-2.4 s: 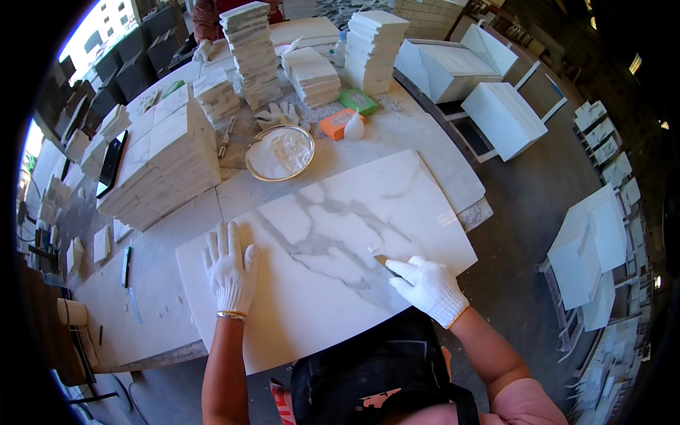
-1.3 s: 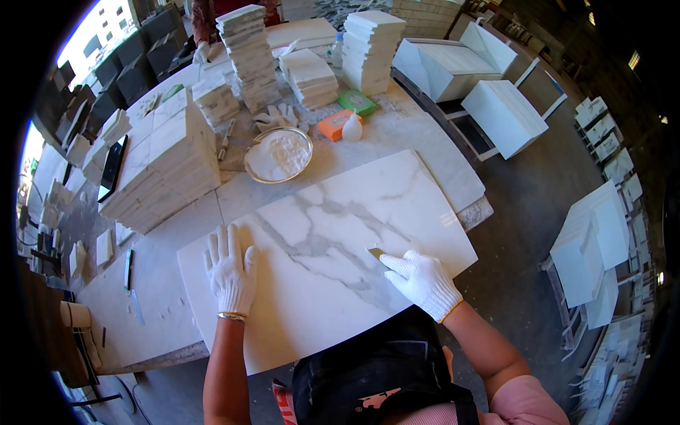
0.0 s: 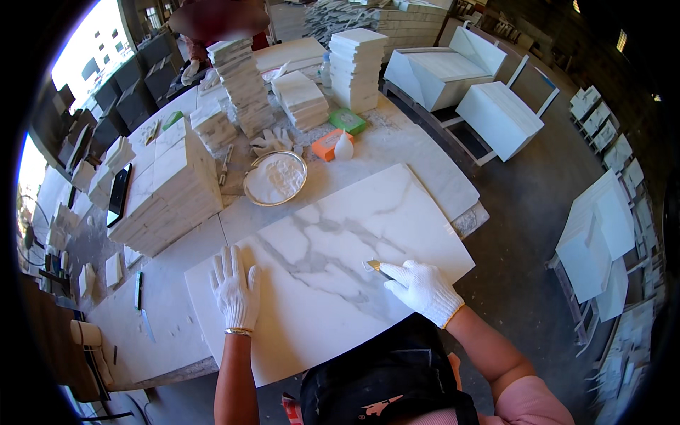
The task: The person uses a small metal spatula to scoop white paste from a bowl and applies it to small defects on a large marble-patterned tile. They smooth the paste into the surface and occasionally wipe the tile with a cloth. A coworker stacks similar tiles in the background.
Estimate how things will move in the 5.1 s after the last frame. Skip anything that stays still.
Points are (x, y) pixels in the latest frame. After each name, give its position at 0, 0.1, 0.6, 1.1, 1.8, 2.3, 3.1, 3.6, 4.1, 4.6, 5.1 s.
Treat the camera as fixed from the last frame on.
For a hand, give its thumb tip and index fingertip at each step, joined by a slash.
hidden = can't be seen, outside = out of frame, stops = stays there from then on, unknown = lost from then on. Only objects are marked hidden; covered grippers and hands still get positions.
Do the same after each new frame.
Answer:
small metal spatula blade: (378, 267) (376, 262) (380, 275) (371, 278) (267, 326) (261, 327) (254, 319) stops
small white squeeze bottle: (343, 149) (343, 149) (343, 149) (343, 149) (343, 149) (353, 150) (410, 255) (405, 265) stops
left hand: (252, 271)/(233, 248) (253, 271)/(233, 248) (253, 271)/(233, 249) (270, 310)/(276, 293) (232, 310)/(264, 301) (226, 311)/(262, 304) (223, 305)/(254, 295) stops
right hand: (389, 283)/(383, 269) (386, 278)/(381, 264) (390, 290)/(384, 278) (386, 300)/(380, 275) (367, 173)/(375, 154) (345, 161)/(352, 141) (407, 270)/(399, 247) (403, 276)/(396, 262) stops

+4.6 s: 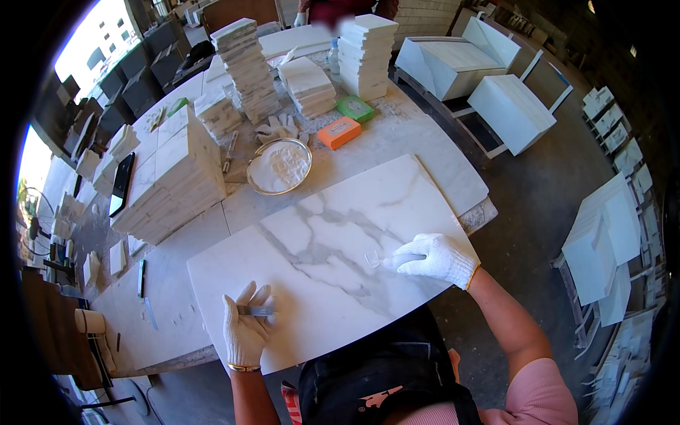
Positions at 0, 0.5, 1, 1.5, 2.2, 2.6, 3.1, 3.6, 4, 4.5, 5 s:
small metal spatula blade: (254, 310) (254, 310) (255, 311) (256, 311) (255, 311) (257, 310) (261, 314) (263, 313) (334, 322) (347, 320) (369, 239)
small white squeeze bottle: (405, 259) (404, 258) (403, 256) (403, 255) (403, 254) (399, 228) (348, 161) (332, 152) stops
left hand: (222, 297)/(255, 285) (222, 297)/(255, 285) (221, 297)/(254, 285) (222, 297)/(255, 285) (222, 299)/(254, 286) (222, 299)/(256, 287) (228, 301)/(260, 289) (229, 301)/(261, 289) (307, 314)/(328, 289) (327, 318)/(347, 286) (306, 246)/(290, 216)
right hand: (404, 271)/(399, 258) (403, 269)/(398, 257) (401, 268)/(398, 253) (403, 266)/(399, 251) (402, 265)/(400, 251) (397, 238)/(392, 225) (342, 171)/(348, 162) (348, 185)/(348, 174) (349, 326)/(340, 313) (357, 335)/(348, 322) (383, 251)/(377, 240)

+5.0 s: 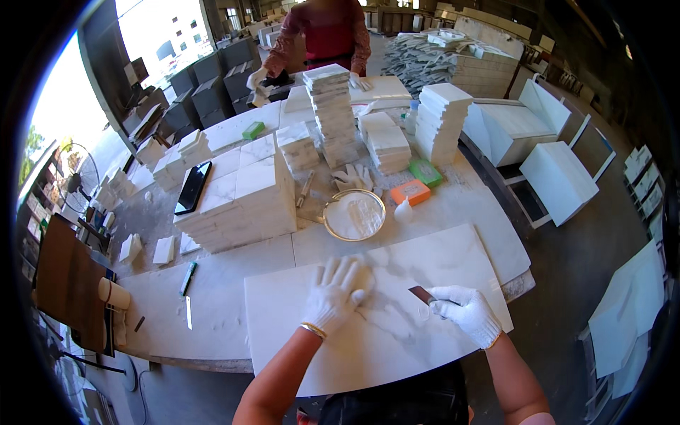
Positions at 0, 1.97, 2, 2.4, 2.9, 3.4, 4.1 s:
small metal spatula blade: (424, 295) (388, 257) (388, 257) (385, 257) (380, 256) (385, 260) (382, 232)
right hand: (434, 307)/(430, 297) (396, 262)/(393, 254) (396, 262)/(392, 255) (395, 263)/(391, 253) (391, 269)/(388, 256) (397, 271)/(391, 262) (387, 239)/(385, 228)

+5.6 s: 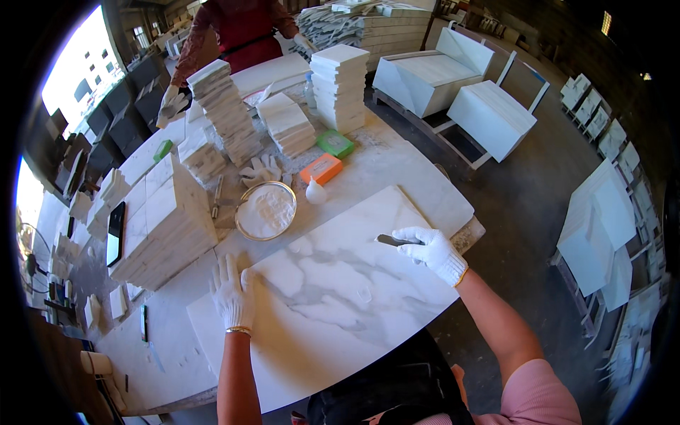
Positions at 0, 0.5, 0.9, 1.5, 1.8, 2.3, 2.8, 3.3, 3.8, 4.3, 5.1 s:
small metal spatula blade: (392, 240) (386, 245) (388, 240) (381, 249) (385, 248) (340, 221) (296, 217) (293, 218) (376, 232) (383, 245) (380, 249)
right hand: (401, 252)/(396, 238) (395, 254)/(386, 241) (401, 252)/(397, 241) (394, 258)/(388, 249) (400, 257)/(394, 248) (351, 230)/(346, 216) (301, 219)/(299, 213) (294, 221)/(294, 214) (384, 242)/(379, 228) (393, 252)/(387, 239) (392, 257)/(386, 246)

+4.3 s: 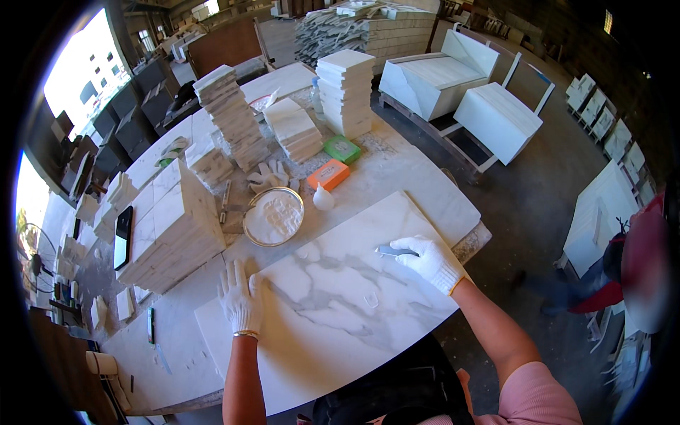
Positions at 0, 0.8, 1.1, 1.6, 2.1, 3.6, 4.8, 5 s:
small metal spatula blade: (390, 251) (388, 254) (391, 257) (435, 238) (473, 251) (298, 224) (436, 251) (435, 248)
right hand: (400, 258)/(394, 245) (399, 263)/(393, 252) (406, 264)/(401, 256) (442, 249)/(438, 239) (477, 262)/(475, 252) (299, 228)/(297, 222) (445, 258)/(440, 247) (447, 256)/(443, 247)

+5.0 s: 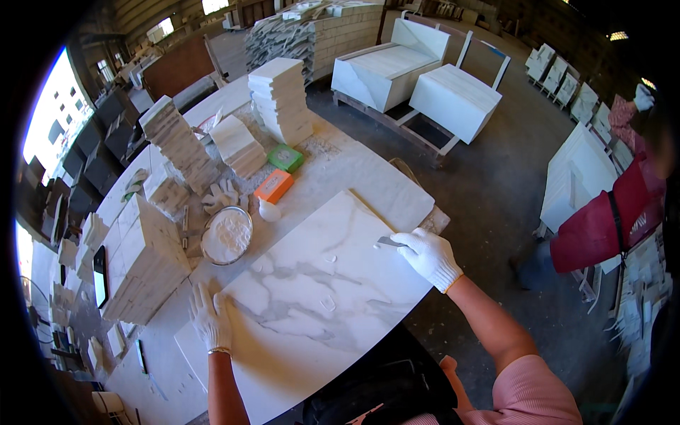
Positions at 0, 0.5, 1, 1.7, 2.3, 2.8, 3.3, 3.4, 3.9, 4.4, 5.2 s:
small metal spatula blade: (389, 241) (385, 246) (395, 249) (428, 239) (445, 263) (396, 287) (359, 296) (364, 272) (332, 221) (262, 233) (249, 239)
right hand: (403, 248)/(397, 239) (398, 252)/(392, 243) (409, 254)/(403, 246) (437, 251)/(433, 236) (451, 271)/(450, 270) (412, 291)/(412, 283) (375, 297)/(371, 292) (374, 275)/(370, 272) (345, 231)/(339, 216) (271, 234)/(269, 226) (254, 240)/(253, 234)

